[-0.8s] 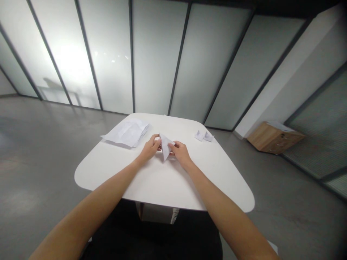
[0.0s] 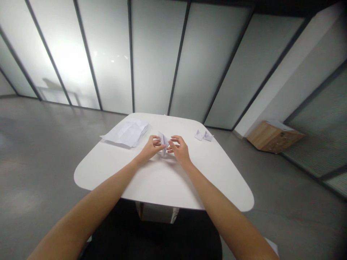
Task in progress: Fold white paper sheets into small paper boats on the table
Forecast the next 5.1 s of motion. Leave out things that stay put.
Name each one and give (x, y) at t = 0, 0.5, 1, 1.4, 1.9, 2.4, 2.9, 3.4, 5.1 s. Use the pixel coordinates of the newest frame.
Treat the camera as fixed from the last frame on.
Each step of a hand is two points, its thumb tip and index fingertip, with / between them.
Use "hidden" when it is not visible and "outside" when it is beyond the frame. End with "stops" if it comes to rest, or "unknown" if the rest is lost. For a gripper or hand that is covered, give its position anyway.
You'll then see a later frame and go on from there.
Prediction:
left hand: (165, 145)/(159, 139) (162, 143)/(160, 142) (159, 140)/(158, 143) (158, 140)/(156, 140) (162, 142)/(160, 140) (160, 143)/(158, 139) (158, 141)/(156, 141) (161, 142)/(161, 137) (162, 142)/(162, 143)
right hand: (170, 141)/(171, 138) (166, 146)/(168, 148) (171, 142)/(170, 140) (174, 140)/(174, 140) (175, 141)/(175, 140) (174, 144)/(172, 140) (173, 143)/(172, 139) (173, 143)/(173, 138) (173, 140)/(170, 145)

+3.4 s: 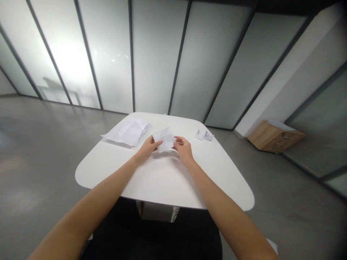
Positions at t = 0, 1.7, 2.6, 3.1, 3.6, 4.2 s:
left hand: (163, 141)/(162, 136) (163, 141)/(163, 142) (162, 145)/(160, 136) (162, 144)/(155, 131) (163, 142)/(158, 133) (157, 146)/(160, 139)
right hand: (174, 143)/(174, 138) (175, 139)/(171, 145) (171, 141)/(171, 137) (169, 143)/(173, 137) (175, 142)/(180, 137) (173, 139)/(169, 137)

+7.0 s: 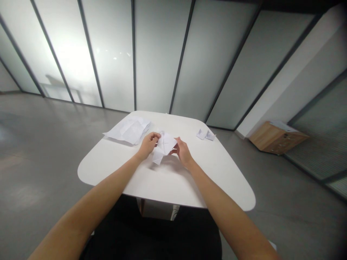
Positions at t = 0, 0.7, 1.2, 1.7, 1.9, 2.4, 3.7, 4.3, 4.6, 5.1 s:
white creased paper sheet: (164, 147) (167, 147) (167, 148) (165, 144) (165, 145) (167, 145) (165, 141) (166, 143) (167, 143) (167, 139)
left hand: (159, 138)/(159, 138) (168, 146)/(166, 138) (165, 147)/(167, 137) (161, 140)/(162, 139) (162, 140)/(162, 141) (165, 143)/(164, 141) (159, 138)/(158, 136) (161, 136)/(165, 140) (166, 140)/(169, 139) (153, 135)/(153, 129)
right hand: (178, 137)/(168, 142) (171, 140)/(166, 145) (169, 143)/(164, 143) (172, 145)/(169, 140) (175, 146)/(169, 140) (177, 141)/(170, 139) (172, 142)/(172, 139) (173, 140)/(173, 140) (169, 141)/(166, 141) (183, 139)/(183, 139)

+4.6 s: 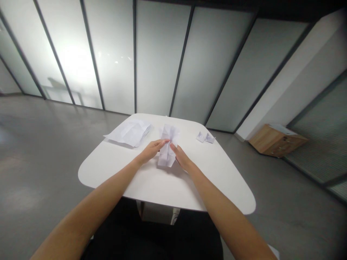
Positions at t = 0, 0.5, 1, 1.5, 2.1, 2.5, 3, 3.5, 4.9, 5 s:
white creased paper sheet: (168, 146) (167, 141) (170, 141) (182, 138) (159, 148) (165, 155) (161, 149) (137, 125) (131, 132) (131, 132)
small white folded paper boat: (201, 137) (201, 137) (201, 137) (201, 137) (201, 137) (201, 137) (201, 137) (201, 137) (167, 146) (167, 148)
left hand: (166, 142)/(170, 142) (154, 138)/(154, 132) (152, 139)/(154, 133) (152, 135)/(151, 132) (157, 144)/(158, 141) (155, 151)/(156, 143) (149, 151)/(151, 137) (127, 128)/(127, 122) (165, 149)/(164, 146) (165, 151)/(164, 148)
right hand: (169, 143)/(167, 143) (184, 142)/(183, 142) (190, 141)/(195, 149) (204, 135)/(201, 142) (164, 166)/(160, 161) (176, 152)/(175, 147) (173, 152)/(174, 145) (180, 147)/(179, 142) (173, 148)/(171, 147) (172, 148)/(169, 146)

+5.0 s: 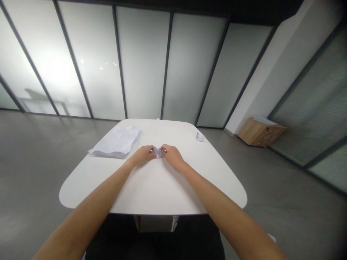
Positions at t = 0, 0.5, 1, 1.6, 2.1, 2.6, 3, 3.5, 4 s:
left hand: (156, 155)/(155, 153) (158, 152)/(156, 152) (156, 149)/(157, 143) (154, 150)/(155, 149) (158, 146)/(153, 141) (159, 146)/(155, 138) (160, 151)/(158, 138) (160, 151)/(156, 140) (157, 145)/(157, 139)
right hand: (163, 152)/(160, 150) (161, 148)/(162, 144) (162, 145)/(163, 146) (158, 148)/(160, 146) (165, 143)/(162, 146) (163, 148)/(164, 144) (164, 145)/(163, 145) stops

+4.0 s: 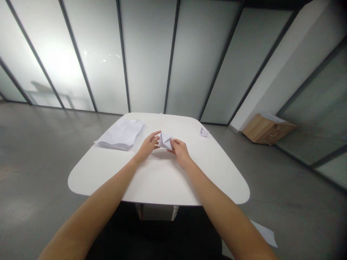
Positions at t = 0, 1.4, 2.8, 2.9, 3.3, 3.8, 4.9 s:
left hand: (161, 139)/(161, 132) (160, 138)/(160, 139) (165, 146)/(162, 136) (166, 145)/(164, 138) (158, 137)/(159, 141) (162, 140)/(159, 140) (162, 141)/(162, 139)

